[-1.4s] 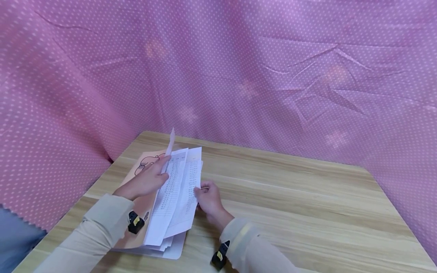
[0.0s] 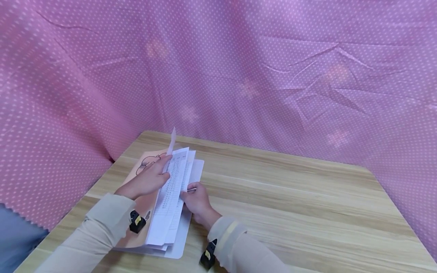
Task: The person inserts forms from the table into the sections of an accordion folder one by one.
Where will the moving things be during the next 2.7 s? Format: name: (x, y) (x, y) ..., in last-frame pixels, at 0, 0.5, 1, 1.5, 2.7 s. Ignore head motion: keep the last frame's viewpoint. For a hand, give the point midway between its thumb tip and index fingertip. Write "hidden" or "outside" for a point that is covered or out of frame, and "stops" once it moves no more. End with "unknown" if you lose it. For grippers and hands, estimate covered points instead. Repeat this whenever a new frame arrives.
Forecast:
left hand: (168, 163) (168, 163) (170, 163) (179, 168) (195, 189)
right hand: (180, 191) (178, 190) (176, 191) (180, 192) (230, 177)

